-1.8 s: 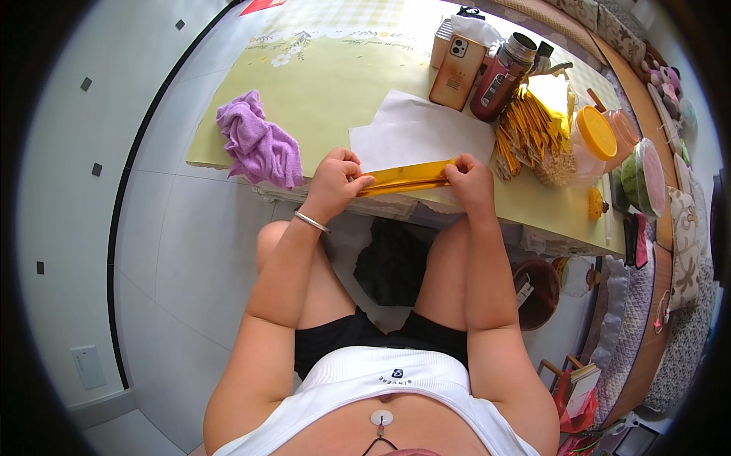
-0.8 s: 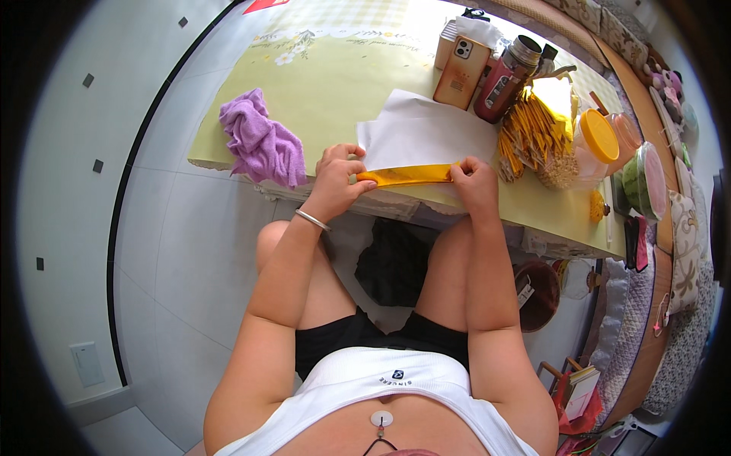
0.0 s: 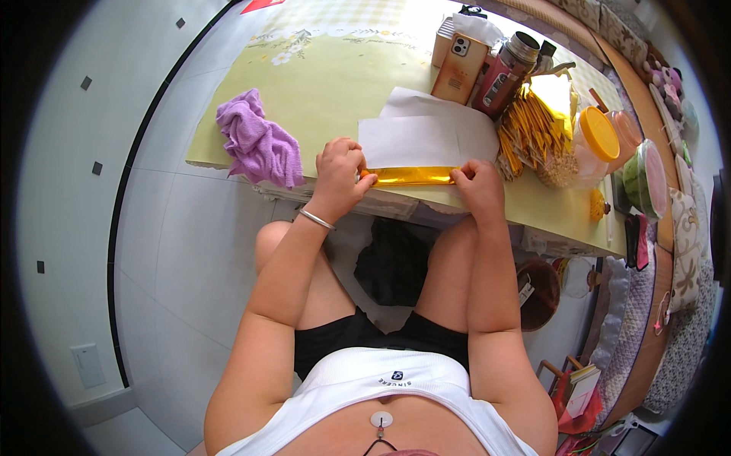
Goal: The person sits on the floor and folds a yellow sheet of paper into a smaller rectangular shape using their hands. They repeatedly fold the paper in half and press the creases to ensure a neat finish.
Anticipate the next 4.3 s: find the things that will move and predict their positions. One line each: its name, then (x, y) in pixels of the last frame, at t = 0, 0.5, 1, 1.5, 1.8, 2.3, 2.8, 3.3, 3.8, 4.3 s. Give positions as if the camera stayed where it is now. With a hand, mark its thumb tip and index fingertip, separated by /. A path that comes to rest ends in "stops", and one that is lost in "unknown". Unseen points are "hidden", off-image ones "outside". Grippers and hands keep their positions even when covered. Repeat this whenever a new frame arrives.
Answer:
gold foil paper sheet with white back: (410, 152) (415, 152) (410, 153) (414, 153) (408, 156) (385, 152) (404, 159) (397, 163) (390, 155) (381, 150)
left hand: (371, 177)/(367, 165) (389, 182)/(411, 176) (349, 198)/(369, 164) (402, 191)/(403, 172) (403, 193)/(405, 175) (360, 168)/(369, 163) (370, 181)/(375, 153) (370, 188)/(369, 184) (353, 158)/(344, 159) (386, 188)/(392, 157)
right hand: (454, 172)/(462, 177) (449, 171)/(461, 159) (428, 203)/(448, 162) (442, 184)/(444, 162) (437, 191)/(434, 179) (435, 187)/(435, 157) (427, 182)/(422, 176) (431, 183)/(438, 179) (428, 153)/(439, 156) (417, 149)/(428, 150)

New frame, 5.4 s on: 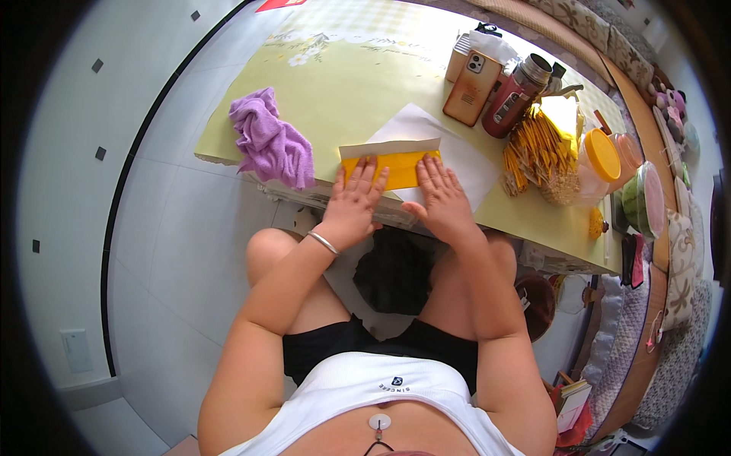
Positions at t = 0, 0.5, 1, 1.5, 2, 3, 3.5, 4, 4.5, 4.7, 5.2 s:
gold foil paper sheet with white back: (392, 164) (392, 163) (382, 155) (381, 157) (381, 160) (376, 167) (391, 170) stops
left hand: (380, 222)/(384, 168) (360, 185)/(369, 167) (385, 183)/(385, 175) (384, 183)/(376, 186) (384, 184)/(375, 187) (356, 191)/(365, 167) (380, 192)/(382, 183) (372, 185)/(374, 177) (375, 186)/(370, 182) (371, 180)/(364, 178) (370, 178)/(360, 177)
right hand: (402, 203)/(422, 161) (423, 188)/(434, 161) (421, 189)/(422, 188) (411, 182)/(414, 166) (412, 182)/(413, 161) (398, 228)/(382, 199) (414, 187)/(408, 177) (405, 191)/(410, 188) stops

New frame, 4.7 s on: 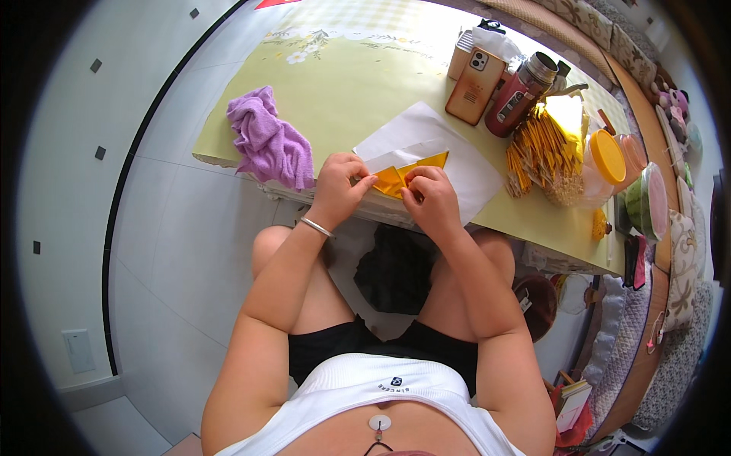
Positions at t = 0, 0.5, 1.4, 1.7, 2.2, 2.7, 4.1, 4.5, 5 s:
left hand: (372, 180)/(364, 178) (371, 179)/(360, 177) (373, 178)/(361, 177) (372, 177)/(361, 176) (373, 177)/(362, 176) (373, 177)/(362, 177) (383, 179)/(366, 157) (385, 179)/(368, 155) (387, 179)/(392, 170)
right hand: (405, 191)/(414, 193) (402, 194)/(412, 193) (401, 193)/(411, 192) (401, 193)/(411, 189) (401, 193)/(404, 183) (401, 195)/(393, 178) (439, 169)/(441, 144) (432, 167)/(423, 133) (421, 168)/(406, 145)

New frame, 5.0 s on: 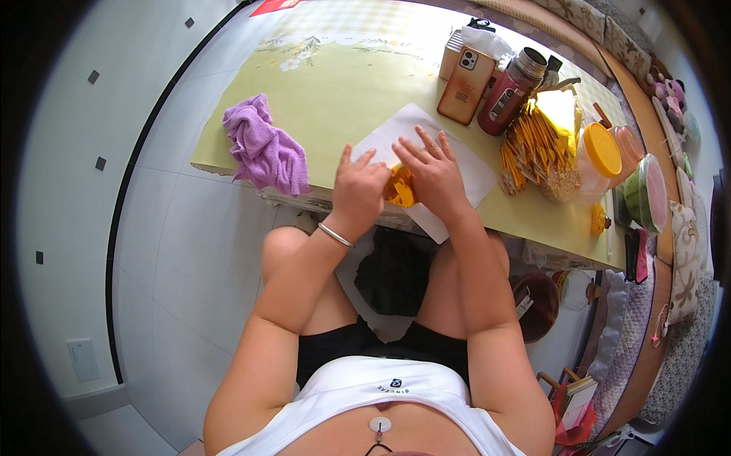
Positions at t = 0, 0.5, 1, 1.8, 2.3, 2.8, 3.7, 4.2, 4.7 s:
gold foil paper sheet with white back: (399, 185) (410, 193) (407, 187) (407, 192) (385, 152) (383, 152) (388, 161) (383, 146) (527, 93)
gold foil paper sheet with white back: (408, 125) (408, 125) (408, 125) (408, 125) (408, 125) (408, 125) (408, 125) (438, 182) (465, 178)
left hand: (382, 182)/(386, 172) (394, 187)/(403, 171) (373, 202)/(371, 181) (375, 200)/(375, 196) (341, 166)/(335, 162) (341, 164)/(341, 158) (350, 168)/(352, 170) (342, 171)/(339, 170) (493, 123)/(489, 127)
right hand: (415, 170)/(399, 147) (417, 175)/(409, 170) (457, 180)/(439, 161) (444, 189)/(439, 166) (434, 163)/(430, 155) (431, 162)/(428, 154) (427, 166)/(423, 167) (431, 151)/(423, 158) (415, 163)/(415, 160)

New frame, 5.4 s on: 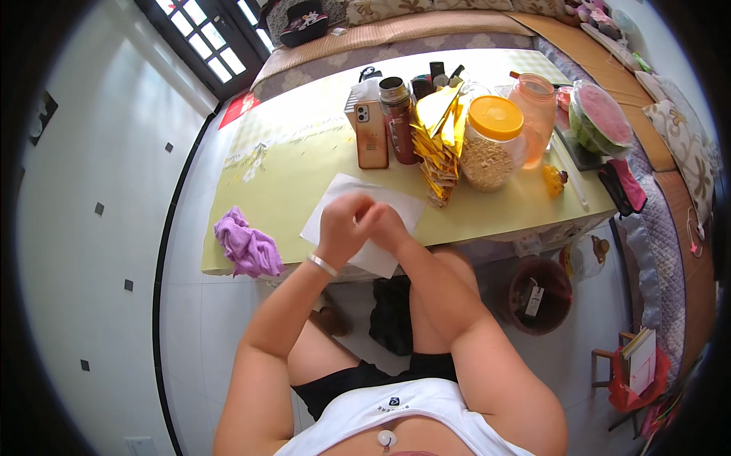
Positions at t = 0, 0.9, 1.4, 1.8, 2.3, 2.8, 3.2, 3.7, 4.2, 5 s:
gold foil paper sheet with white back: (371, 222) (331, 230) (320, 227) (333, 220) stops
left hand: (384, 210)/(372, 206) (315, 256)/(319, 249) (317, 247)/(316, 243) (316, 246)/(313, 243) (319, 240)/(305, 229) (316, 238)/(306, 226) (318, 238)/(313, 229) (319, 236)/(314, 230) (317, 237)/(314, 230) (357, 253)/(336, 228)
right hand: (357, 216)/(357, 215) (377, 262)/(364, 223) (366, 236)/(362, 229) (382, 235)/(374, 223) (376, 208)/(388, 211) (380, 213)/(390, 213) stops

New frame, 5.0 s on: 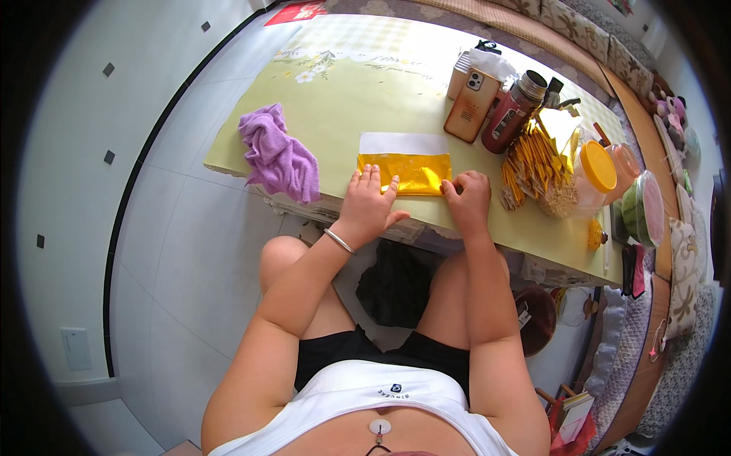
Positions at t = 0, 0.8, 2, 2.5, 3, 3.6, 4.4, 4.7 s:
left hand: (405, 212)/(392, 176) (391, 226)/(395, 179) unknown
right hand: (444, 184)/(454, 189) (449, 182)/(453, 174) (446, 181)/(451, 160) (443, 180)/(442, 175) stops

